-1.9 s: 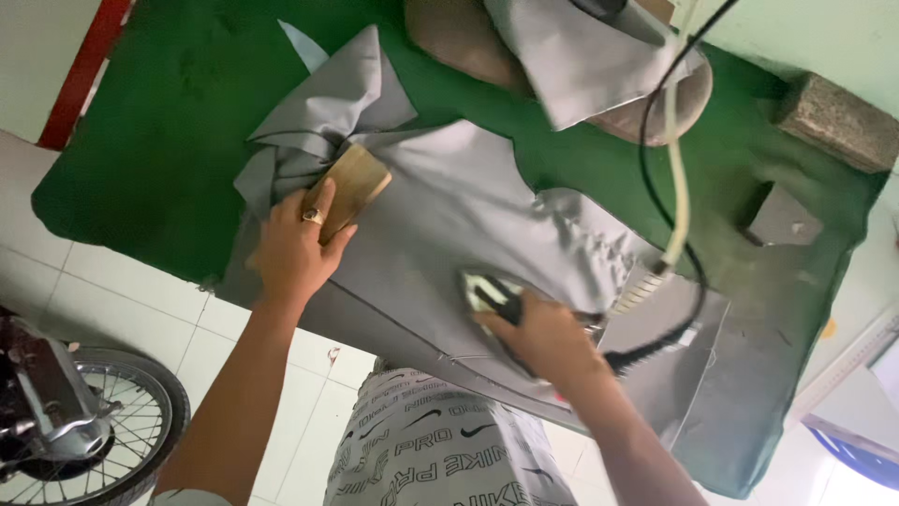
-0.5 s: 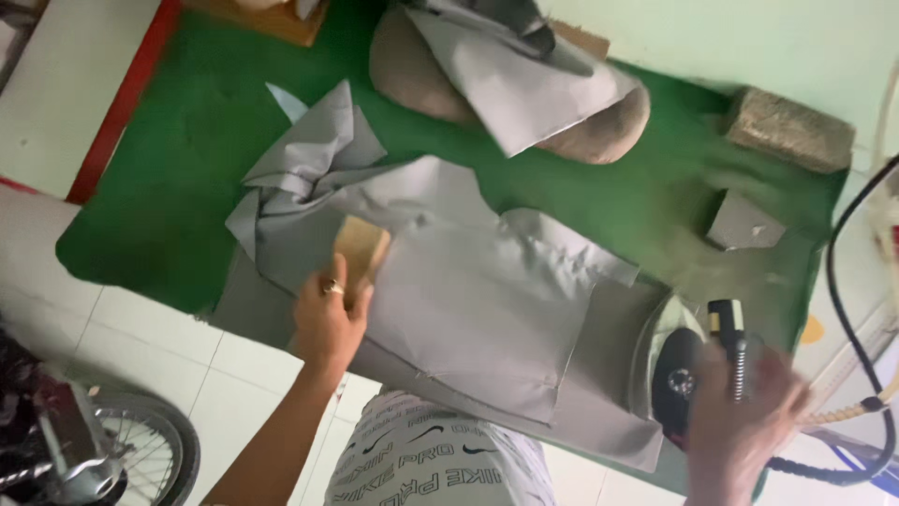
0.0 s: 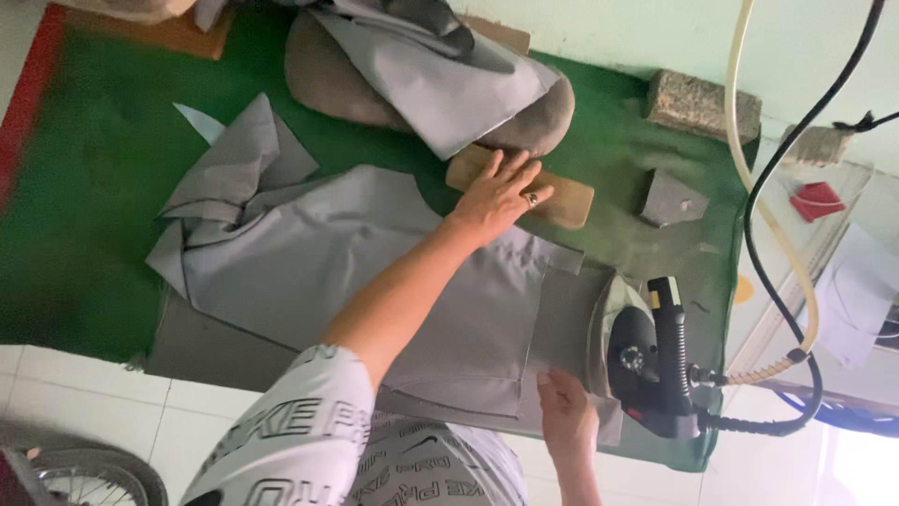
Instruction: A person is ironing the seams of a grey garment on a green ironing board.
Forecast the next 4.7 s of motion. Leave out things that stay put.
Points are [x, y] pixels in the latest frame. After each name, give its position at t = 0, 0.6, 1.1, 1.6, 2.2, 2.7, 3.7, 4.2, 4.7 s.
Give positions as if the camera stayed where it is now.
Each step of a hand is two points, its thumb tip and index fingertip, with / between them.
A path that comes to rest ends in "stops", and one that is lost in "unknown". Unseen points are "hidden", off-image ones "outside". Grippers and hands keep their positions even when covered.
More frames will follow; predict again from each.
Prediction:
grey garment with white pocket lining: [358, 260] [366, 287] [373, 288] [338, 342] [352, 329] [365, 331] [360, 319] [346, 314] [358, 319]
left hand: [524, 197]/[548, 188] [221, 299]/[207, 321] [214, 292]/[198, 315] [149, 390]/[148, 402] [344, 366]/[318, 325] [368, 329]/[356, 282] [349, 342]/[337, 297] [464, 331]/[500, 302] [326, 329]/[328, 286]
right hand: [544, 380]/[549, 375] [507, 366]/[522, 390] [533, 411]/[518, 362] [470, 436]/[470, 460] [483, 432]/[485, 453] [517, 326]/[531, 314] [442, 395]/[485, 345] [453, 369]/[496, 330] [447, 372]/[488, 327]

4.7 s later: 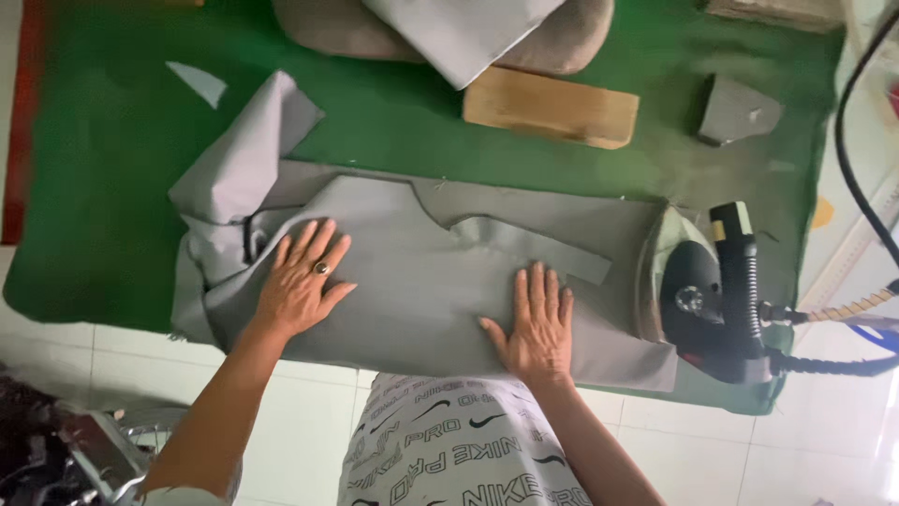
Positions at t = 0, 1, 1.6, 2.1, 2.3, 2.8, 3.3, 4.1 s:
steam iron: [698, 297] [698, 297] [570, 351] [433, 305] [385, 294] [333, 303] [509, 322] [472, 276]
grey garment with white pocket lining: [386, 274] [378, 267] [368, 263] stops
left hand: [351, 286]/[347, 240] [430, 340]/[413, 289] [379, 314]/[352, 275] [364, 300]/[329, 256] [329, 300]/[285, 267] [274, 318]/[253, 286] [381, 300]/[359, 246] [393, 252]/[375, 207]
right hand: [480, 322]/[522, 274] [666, 288]/[742, 264] [531, 364]/[568, 337] [376, 321]/[419, 298] [327, 309]/[375, 282] [257, 304]/[312, 282] [480, 338]/[505, 317] [423, 287]/[457, 274]

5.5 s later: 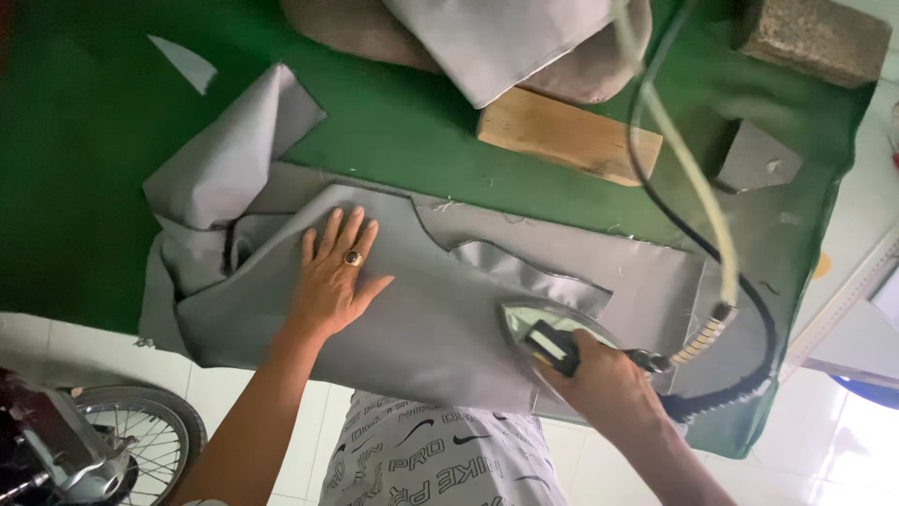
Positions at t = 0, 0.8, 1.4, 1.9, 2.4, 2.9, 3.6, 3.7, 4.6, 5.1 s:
steam iron: [576, 358] [579, 312] [703, 345] stops
grey garment with white pocket lining: [386, 288] [386, 288] [395, 298] [349, 310] [287, 124] [377, 223] [375, 225] stops
left hand: [390, 277]/[374, 224] [404, 281]/[391, 232] [376, 214]/[381, 185] [208, 223]/[191, 221] outside [284, 342]/[290, 320] [432, 338]/[426, 335] [435, 339]/[430, 336] [470, 322]/[469, 312] [469, 383]/[476, 336]
right hand: [537, 362]/[571, 346] [545, 296]/[587, 278] [576, 304]/[594, 282] [571, 362]/[602, 356] [721, 332]/[725, 340] [544, 374]/[521, 352] [518, 353]/[518, 341] [518, 350]/[517, 341] [471, 389]/[502, 340] [477, 390]/[511, 341]

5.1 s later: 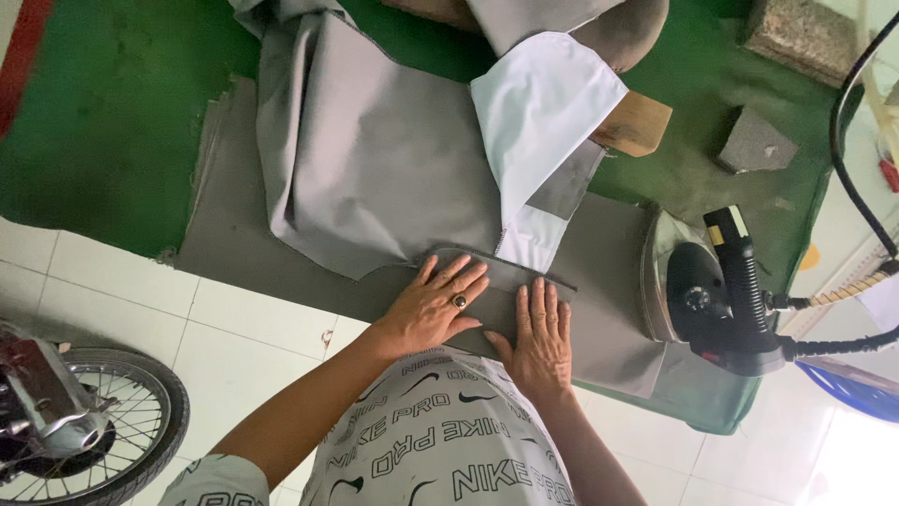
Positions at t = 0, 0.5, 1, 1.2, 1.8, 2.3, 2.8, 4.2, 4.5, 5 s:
steam iron: [705, 295] [705, 295] [705, 294] [690, 303] [533, 316] [463, 288] [462, 281] [554, 318] [528, 307] [483, 296]
grey garment with white pocket lining: [400, 162] [396, 161] [395, 161] [395, 161] [395, 161] [395, 160] [386, 143] [385, 154] [386, 156] [377, 154]
left hand: [478, 324]/[490, 277] [501, 329]/[512, 279] [501, 327]/[507, 283] [502, 330]/[508, 284] [416, 284]/[412, 255] [349, 251]/[337, 246] [271, 161]/[256, 181] [411, 257]/[411, 244] [404, 272]/[408, 259] [365, 257]/[362, 248]
right hand: [484, 334]/[520, 289] [502, 332]/[535, 290] [715, 253]/[739, 263] [695, 269]/[705, 294] [497, 317]/[540, 314] [418, 286]/[469, 279] [418, 260]/[470, 261] [519, 319]/[552, 309] [488, 316]/[530, 309] [438, 304]/[485, 290]

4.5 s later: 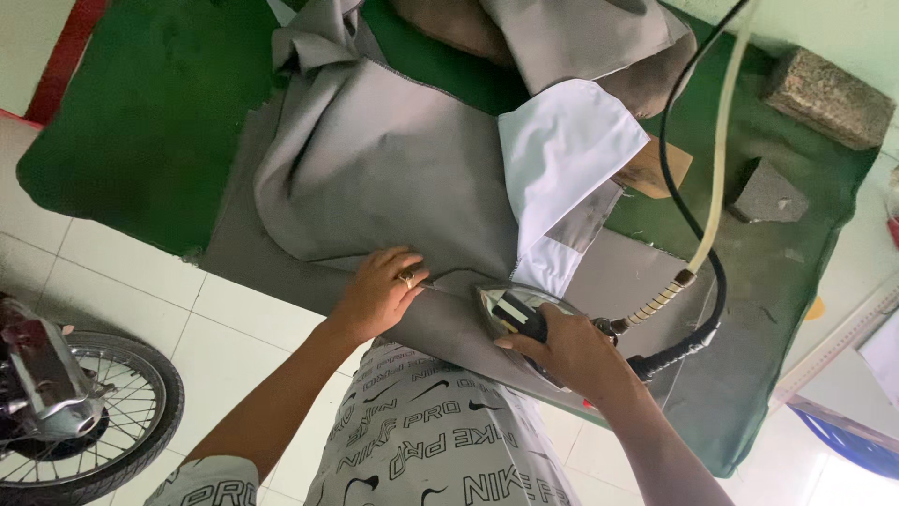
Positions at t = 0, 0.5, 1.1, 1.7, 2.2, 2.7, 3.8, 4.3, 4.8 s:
steam iron: [541, 335] [499, 319] [476, 305] [503, 312] [503, 319] [536, 326] [587, 366] [617, 381] [658, 388]
wooden pressing block: [655, 167] [655, 167] [655, 167] [662, 171] [639, 181] [299, 276] [447, 280] [480, 294] [514, 310]
left hand: [421, 288]/[425, 276] [383, 270]/[381, 261] [396, 193]/[376, 183] [632, 173]/[647, 155] [683, 281]/[731, 255] [297, 216]/[329, 234] [466, 315]/[501, 290] [500, 332]/[538, 306] [532, 348]/[573, 320]
right hand: [503, 341]/[543, 336] [456, 325]/[500, 314] [429, 314]/[468, 306] [447, 303]/[487, 308] [463, 318]/[499, 309] [497, 337]/[532, 337] [555, 372]/[588, 382] [591, 383]/[621, 398] [676, 339]/[677, 377]

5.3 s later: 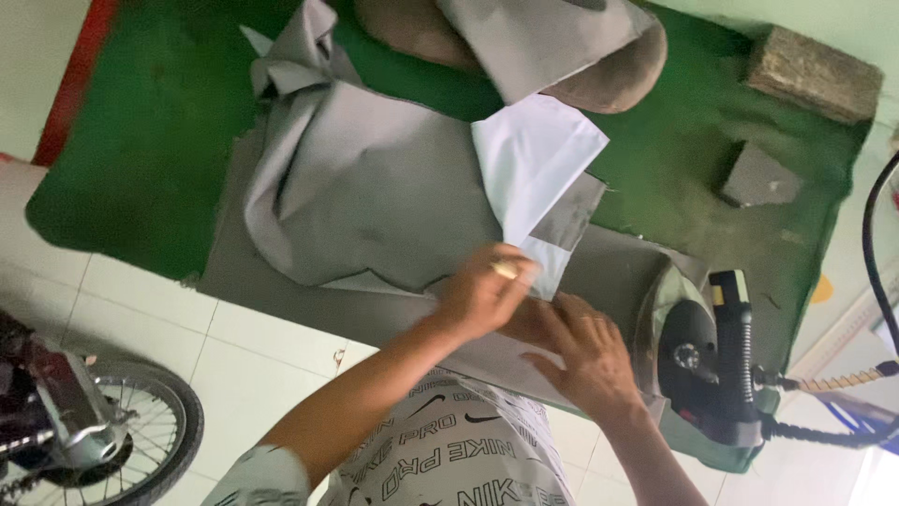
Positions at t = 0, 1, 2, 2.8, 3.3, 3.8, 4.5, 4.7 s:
steam iron: [702, 360] [702, 360] [702, 360] [702, 360] [697, 355] [593, 348] [437, 338] [415, 324]
wooden pressing block: [523, 318] [494, 288] [504, 275] stops
grey garment with white pocket lining: [393, 190] [379, 181] [379, 192] [381, 185] [383, 191] [381, 192] [373, 194] [368, 185]
left hand: [525, 274]/[535, 270] [377, 275]/[374, 263] [371, 294]/[364, 297] [372, 273]/[371, 229] [407, 297]/[401, 289] [402, 288]/[396, 290] [375, 295]/[371, 294] [366, 302]/[359, 298]
right hand: [524, 358]/[540, 304] [468, 308]/[450, 283] [479, 298]/[468, 266] [407, 338]/[411, 292] [718, 310]/[747, 348] unknown

